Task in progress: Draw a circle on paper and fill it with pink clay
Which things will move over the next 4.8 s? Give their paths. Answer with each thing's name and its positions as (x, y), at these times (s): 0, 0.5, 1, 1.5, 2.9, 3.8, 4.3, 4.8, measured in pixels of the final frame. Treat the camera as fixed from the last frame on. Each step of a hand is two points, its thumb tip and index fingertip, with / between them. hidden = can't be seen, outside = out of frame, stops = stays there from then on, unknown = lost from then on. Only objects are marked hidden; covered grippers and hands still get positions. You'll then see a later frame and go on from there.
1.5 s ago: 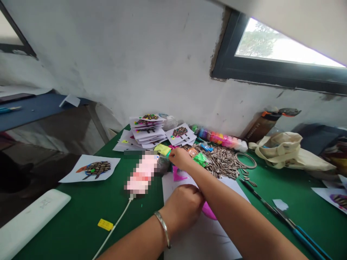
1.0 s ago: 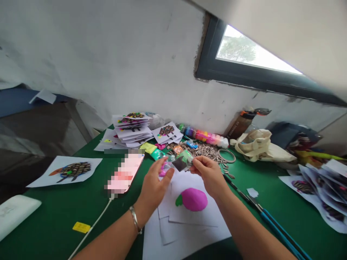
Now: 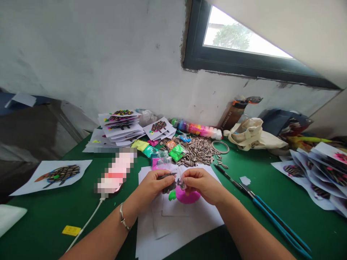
small plastic bag of black clay: (171, 181) (172, 183) (171, 183) (173, 184) (169, 174) (166, 171) (170, 178) (170, 178)
left hand: (177, 177)/(177, 182) (178, 178)/(178, 181) (178, 179)/(178, 183) (179, 181)/(178, 183) (171, 172)/(171, 169) (169, 174)/(169, 163) (179, 179)/(183, 191) (180, 183)/(180, 191)
right hand: (182, 181)/(183, 183) (182, 179)/(182, 183) (181, 178)/(184, 185) (181, 183)/(181, 183) (184, 176)/(184, 179) (185, 174)/(186, 179) (181, 186)/(175, 186) (181, 185)/(175, 184)

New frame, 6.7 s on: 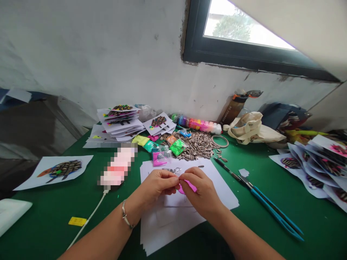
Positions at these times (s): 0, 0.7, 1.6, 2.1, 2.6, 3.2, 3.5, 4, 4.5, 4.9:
left hand: (182, 179)/(181, 186) (182, 179)/(181, 187) (182, 179)/(180, 187) (182, 182)/(181, 187) (182, 180)/(179, 186) (183, 181)/(179, 185) (182, 182)/(178, 180) (178, 174)/(174, 177) (177, 174)/(173, 174) (173, 167)/(170, 167)
right hand: (183, 180)/(178, 182) (183, 179)/(179, 185) (182, 182)/(179, 185) (182, 180)/(181, 188) (183, 181)/(181, 188) (184, 180)/(182, 187) (187, 179)/(181, 179) (187, 177)/(188, 183) (190, 173)/(185, 171) (188, 176)/(185, 178)

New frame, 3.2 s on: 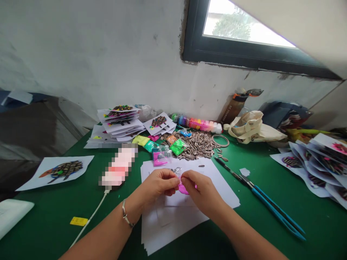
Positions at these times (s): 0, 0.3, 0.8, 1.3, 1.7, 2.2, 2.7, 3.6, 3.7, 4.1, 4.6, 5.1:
small paper with pink and green clay shape: (187, 188) (187, 188) (187, 188) (187, 188) (187, 188) (187, 188) (188, 177) stops
left hand: (183, 180)/(179, 185) (182, 181)/(179, 180) (179, 174)/(174, 176) (177, 174)/(174, 173) (173, 166)/(170, 167) (176, 168)/(171, 169) (175, 163)/(171, 165) (175, 158)/(171, 159) (174, 161)/(170, 163) (175, 164)/(172, 166) (172, 161)/(170, 165) (172, 162)/(171, 165)
right hand: (185, 179)/(182, 186) (188, 179)/(182, 179) (187, 176)/(189, 183) (190, 172)/(185, 171) (189, 176)/(185, 177) (187, 179)/(182, 184) (185, 181)/(184, 189) (180, 182)/(182, 190) (182, 176)/(184, 184) (184, 174)/(179, 177) (177, 173)/(177, 178) (176, 175)/(175, 179)

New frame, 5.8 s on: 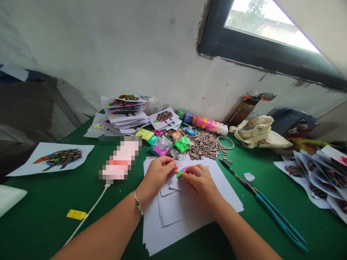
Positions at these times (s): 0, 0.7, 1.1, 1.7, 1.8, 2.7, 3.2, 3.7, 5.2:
small plastic bag of black clay: (176, 154) (176, 154) (176, 154) (176, 154) (176, 154) (175, 156) (186, 161) (187, 161) (186, 171)
left hand: (178, 161)/(177, 164) (179, 161)/(177, 163) (180, 160)/(177, 163) (192, 169)/(191, 179) (193, 169)/(192, 179) (173, 159)/(177, 157) (180, 166)/(184, 164) (181, 166)/(186, 164) (187, 177)/(190, 178)
right hand: (186, 178)/(179, 176) (186, 177)/(179, 175) (185, 177)/(179, 175) (188, 174)/(184, 174) (189, 174)/(185, 175) (198, 167)/(195, 171) (200, 166)/(196, 168) (197, 166)/(195, 168) (195, 176)/(192, 180)

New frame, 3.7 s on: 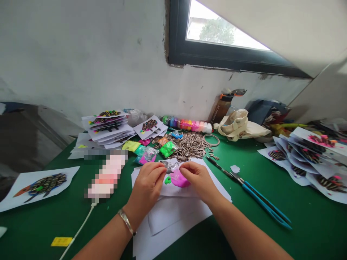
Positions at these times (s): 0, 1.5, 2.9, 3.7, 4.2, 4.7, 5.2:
small plastic bag of black clay: (170, 166) (169, 176) (168, 196) (170, 195) (169, 194) (168, 191) (159, 176)
left hand: (165, 173)/(169, 169) (168, 182)/(172, 183) (176, 178)/(175, 189) (177, 178)/(173, 193) (175, 176)/(172, 190) (174, 175)/(172, 186) (159, 163)/(160, 171)
right hand: (181, 170)/(179, 172) (178, 180)/(175, 185) (176, 189)/(172, 185) (182, 182)/(177, 184) (180, 181)/(174, 183) (180, 183)/(174, 173) (187, 167)/(184, 169)

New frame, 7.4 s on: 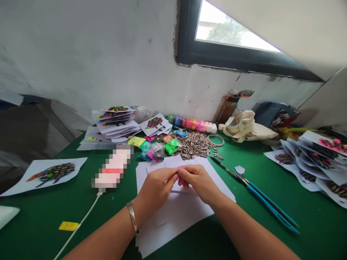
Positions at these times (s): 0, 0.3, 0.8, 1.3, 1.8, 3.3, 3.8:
left hand: (177, 175)/(184, 178) (177, 174)/(182, 177) (182, 179)/(185, 184) (185, 176)/(183, 185) (174, 163)/(172, 168) (182, 178)/(181, 184) (183, 182)/(181, 188)
right hand: (178, 169)/(177, 180) (179, 172)/(177, 181) (181, 170)/(182, 185) (183, 173)/(176, 174) (184, 167)/(177, 168) (183, 179)/(176, 182) (185, 183)/(182, 187)

